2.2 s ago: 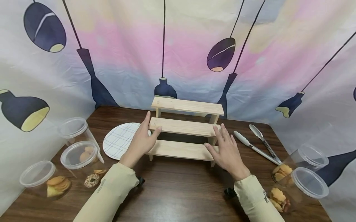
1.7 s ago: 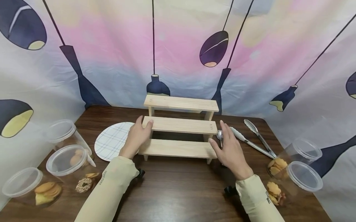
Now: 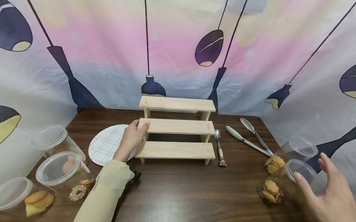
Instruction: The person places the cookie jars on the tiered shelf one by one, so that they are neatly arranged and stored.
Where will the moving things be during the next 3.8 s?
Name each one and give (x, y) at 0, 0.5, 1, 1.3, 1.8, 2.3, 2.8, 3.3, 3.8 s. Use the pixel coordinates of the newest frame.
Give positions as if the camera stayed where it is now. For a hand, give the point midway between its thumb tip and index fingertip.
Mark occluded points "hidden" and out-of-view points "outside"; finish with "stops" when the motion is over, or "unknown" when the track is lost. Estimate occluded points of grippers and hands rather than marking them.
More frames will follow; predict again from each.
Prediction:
clear jar of flower-shaped cookies: (285, 183) (285, 183) (285, 182) (285, 182) (284, 182) (277, 168) (257, 140) (230, 113) (206, 100)
right hand: (309, 163) (299, 167) (295, 169) (295, 169) (294, 168) (286, 153) (262, 123) (233, 94) (204, 77)

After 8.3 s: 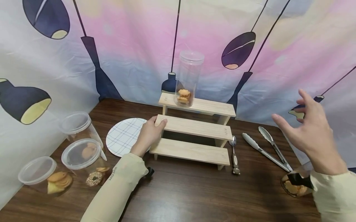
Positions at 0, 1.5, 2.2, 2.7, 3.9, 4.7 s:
clear jar of round cookies: (309, 177) (309, 177) (312, 176) (311, 175) (307, 168) (296, 150)
right hand: (284, 103) (330, 154) (325, 158) (325, 160) (319, 151) (308, 130)

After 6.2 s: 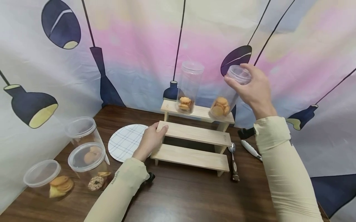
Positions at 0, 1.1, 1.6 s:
clear jar of round cookies: (229, 93) (219, 93) (219, 93)
right hand: (229, 71) (216, 72) (217, 72)

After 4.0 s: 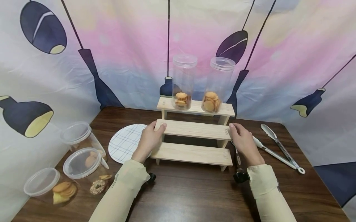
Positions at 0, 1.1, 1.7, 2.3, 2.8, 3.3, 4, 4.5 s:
left hand: (158, 121) (158, 121) (158, 121) (149, 129) (119, 139) (84, 159) (91, 161) (92, 161)

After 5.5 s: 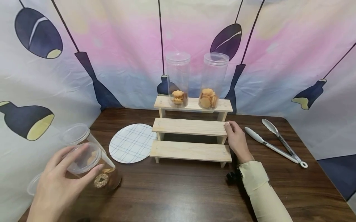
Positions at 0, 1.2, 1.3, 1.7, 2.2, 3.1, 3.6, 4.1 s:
clear jar with sprinkled ring cookie: (96, 169) (145, 118) (148, 116) (162, 108) (172, 107) (176, 108) stops
left hand: (90, 159) (143, 107) (147, 102) (161, 91) (173, 91) (178, 90) stops

